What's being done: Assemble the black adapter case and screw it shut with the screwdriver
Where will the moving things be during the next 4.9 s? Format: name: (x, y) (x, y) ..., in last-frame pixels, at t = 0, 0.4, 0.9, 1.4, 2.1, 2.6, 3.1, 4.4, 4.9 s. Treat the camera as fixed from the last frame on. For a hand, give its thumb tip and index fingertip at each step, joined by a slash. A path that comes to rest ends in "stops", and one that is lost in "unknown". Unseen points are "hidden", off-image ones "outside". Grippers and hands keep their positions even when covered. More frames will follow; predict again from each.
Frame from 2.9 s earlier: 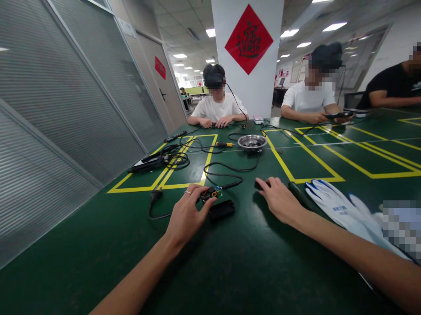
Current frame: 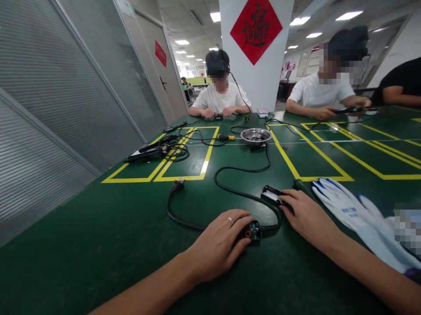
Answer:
black adapter case cover: (274, 196) (280, 189) (233, 218) (251, 227) (248, 228) (250, 227) (250, 227) (249, 228) (245, 226)
circuit board with black power cord: (250, 231) (247, 232) (251, 232) (264, 229) stops
dark green-handled screwdriver: (301, 186) (301, 186) (301, 186) (301, 186) (327, 185) (351, 184) (346, 189) (340, 201) (355, 199)
small black screw: hidden (269, 194) (269, 194) (269, 194) (269, 194) (269, 194) (263, 199) (259, 221) hidden
left hand: (248, 242)/(257, 221) (244, 229)/(250, 211) (242, 235)/(246, 201) (252, 244)/(256, 218) (254, 247)/(254, 216) (248, 243)/(259, 227) (248, 243)/(259, 227) (247, 244)/(258, 223) (246, 242)/(248, 214)
right hand: (283, 205)/(277, 197) (288, 204)/(287, 185) (275, 233)/(272, 213) (285, 222)/(278, 211) unknown

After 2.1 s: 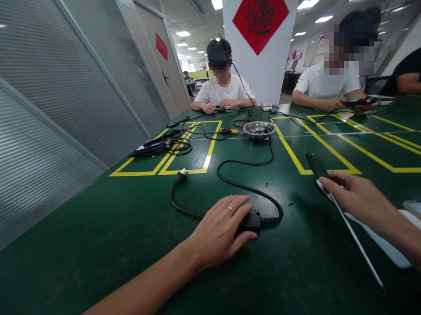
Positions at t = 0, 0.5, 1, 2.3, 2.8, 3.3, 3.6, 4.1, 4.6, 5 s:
circuit board with black power cord: (263, 221) (263, 220) (263, 220) (263, 220) (263, 219) (268, 216) stops
dark green-handled screwdriver: (343, 186) (357, 176) (352, 181) (345, 192) (361, 190) (381, 187) (332, 199) (326, 201) stops
small black screw: (266, 185) (266, 185) (264, 190) (260, 211) hidden hidden hidden hidden hidden hidden
small black screw: (290, 205) (290, 205) (290, 205) hidden hidden (282, 199) (243, 215) (240, 218) stops
left hand: (255, 237)/(256, 207) (250, 233)/(260, 218) (249, 233)/(260, 218) (249, 234)/(259, 214) (248, 233)/(250, 206) (243, 231)/(245, 207) (232, 211)/(240, 204) (230, 206)/(240, 210) (232, 208)/(240, 214) (233, 209)/(241, 218)

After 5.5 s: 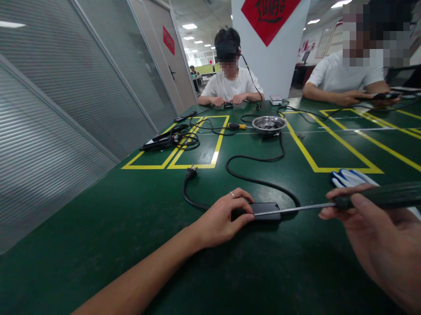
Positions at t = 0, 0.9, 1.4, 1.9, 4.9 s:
black adapter case cover: (264, 210) (264, 210) (275, 211) (274, 210) (264, 212)
black adapter case base: (264, 220) (264, 222) (277, 220) (276, 220) (266, 222)
dark green-handled screwdriver: (349, 202) (372, 195) (403, 192) (393, 193) hidden
left hand: (253, 217)/(254, 219) (255, 231)/(254, 193) (258, 228)/(280, 212) (260, 228)/(282, 212) (258, 225)/(258, 205)
right hand: (354, 199)/(352, 191) (380, 189)/(385, 183) (408, 184)/outside (396, 189)/outside unknown

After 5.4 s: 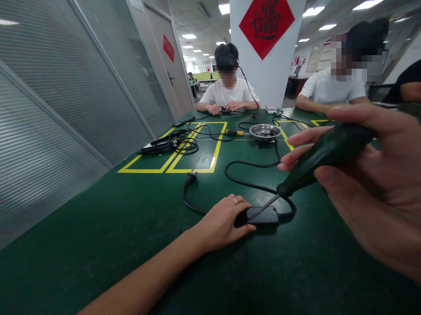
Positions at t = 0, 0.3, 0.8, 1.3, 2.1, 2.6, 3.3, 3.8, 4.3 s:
black adapter case cover: (262, 214) (262, 215) (263, 215) (263, 214) (263, 215) (264, 214) (263, 216) (234, 195) (227, 184)
black adapter case base: (264, 225) (264, 225) (264, 226) (264, 225) (264, 225) (265, 225) (266, 225) (235, 203) (230, 200)
circuit board with black power cord: (281, 216) (281, 216) (282, 216) (282, 216) (282, 217) (282, 217) (282, 216) (248, 196) (232, 194)
dark green-handled screwdriver: (296, 179) (302, 175) (277, 176) (272, 173) (275, 166) (274, 167) (324, 193) (308, 196) (307, 194)
left hand: (256, 229)/(256, 210) (256, 230)/(256, 210) (257, 230)/(256, 209) (257, 231)/(257, 209) (257, 231)/(258, 209) (256, 230)/(257, 209) (266, 229)/(262, 209) (233, 203)/(230, 195) (228, 189)/(229, 180)

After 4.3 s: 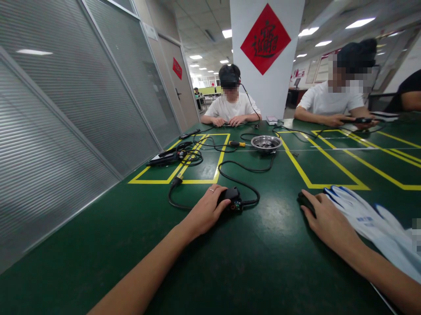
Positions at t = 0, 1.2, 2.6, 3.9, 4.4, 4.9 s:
black adapter case cover: (229, 195) (300, 204) (290, 197) (290, 197) (289, 196) (291, 199)
black adapter case base: (232, 210) (235, 209) (258, 236) (263, 242) stops
circuit board with black power cord: (234, 205) (231, 200) (238, 205) (262, 234) stops
dark green-handled screwdriver: (307, 205) (319, 194) stops
left hand: (230, 200)/(232, 191) (236, 203)/(230, 195) (244, 211)/(237, 201) (259, 244)/(266, 230) (259, 247)/(265, 228) (258, 245)/(264, 225)
right hand: (302, 206)/(303, 191) (304, 191)/(289, 194) (283, 248)/(274, 230) (288, 238)/(272, 229) (298, 217)/(291, 204) (299, 209)/(294, 202)

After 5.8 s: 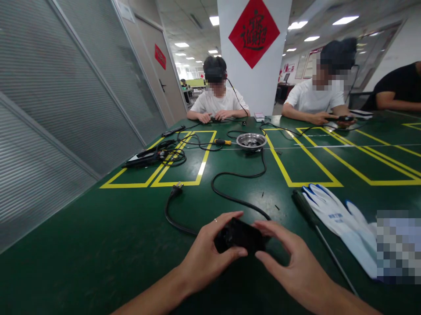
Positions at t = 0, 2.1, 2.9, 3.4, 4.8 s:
black adapter case base: (243, 251) (244, 244) stops
circuit board with black power cord: (266, 239) (254, 237) stops
dark green-handled screwdriver: (311, 220) (347, 198) (346, 207) (339, 226) (335, 230)
small black screw: (277, 207) (277, 207) (266, 195) (248, 226) hidden
left hand: (246, 251)/(243, 218) (237, 252)/(251, 238) (235, 251)/(249, 238) (237, 251)/(249, 236) (237, 252)/(251, 228)
right hand: (263, 248)/(258, 221) (345, 195)/(350, 193) (353, 207)/(362, 199) (342, 221)/(350, 215) (340, 229)/(347, 219)

